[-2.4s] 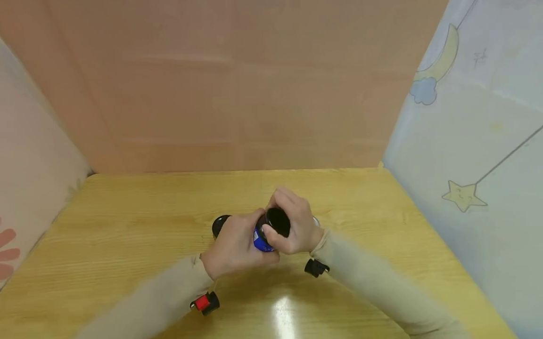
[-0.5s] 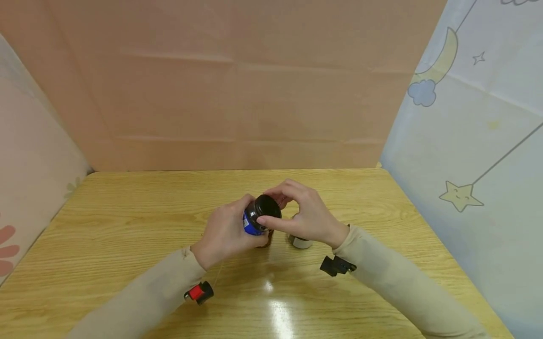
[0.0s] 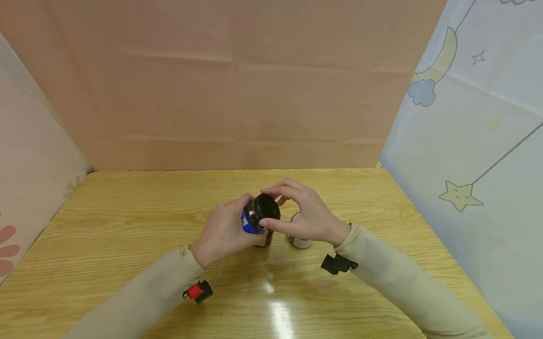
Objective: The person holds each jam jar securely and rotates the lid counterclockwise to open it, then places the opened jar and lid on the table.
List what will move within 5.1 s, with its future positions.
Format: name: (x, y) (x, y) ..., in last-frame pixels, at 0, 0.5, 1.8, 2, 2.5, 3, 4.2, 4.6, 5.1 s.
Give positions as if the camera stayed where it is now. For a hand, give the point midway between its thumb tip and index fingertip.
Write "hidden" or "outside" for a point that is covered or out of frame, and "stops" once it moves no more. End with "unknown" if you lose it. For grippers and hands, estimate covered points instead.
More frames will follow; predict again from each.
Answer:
blue-label jam jar: (255, 218) (255, 219) (256, 219) (256, 220) (253, 219) (252, 219) (250, 218) (249, 214) (244, 210)
black jar lid with white underside: (266, 207) (268, 207) (269, 206) (269, 206) (265, 207) (263, 208) (267, 206) (268, 198) (273, 198)
left hand: (265, 223) (265, 222) (265, 225) (265, 224) (262, 224) (262, 223) (262, 223) (259, 218) (256, 214)
right hand: (265, 210) (266, 211) (266, 209) (265, 209) (263, 211) (261, 212) (263, 207) (268, 200) (274, 198)

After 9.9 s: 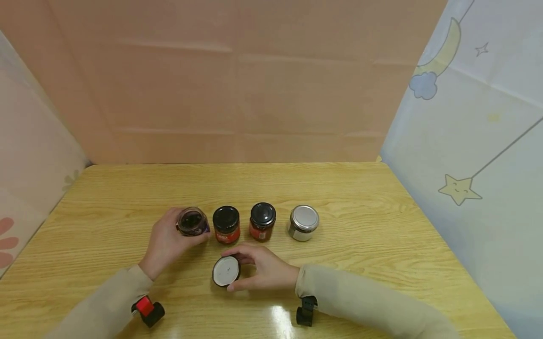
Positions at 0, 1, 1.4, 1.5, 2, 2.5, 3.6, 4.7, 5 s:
black jar lid with white underside: (227, 271) (199, 281) (200, 281) (200, 282) (202, 282) (202, 282) (206, 285) stops
left hand: (204, 226) (204, 226) (204, 226) (204, 226) (203, 226) (199, 225) (206, 216) (219, 234) (221, 237)
right hand: (227, 275) (198, 286) (198, 287) (198, 288) (201, 288) (201, 288) (238, 261) (257, 248) (260, 248)

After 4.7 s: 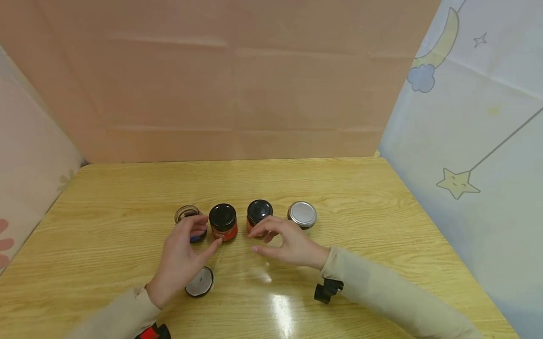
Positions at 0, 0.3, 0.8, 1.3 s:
left hand: (215, 232) (218, 235) (224, 234) (231, 226)
right hand: (254, 246) (256, 245) (257, 242) (263, 236)

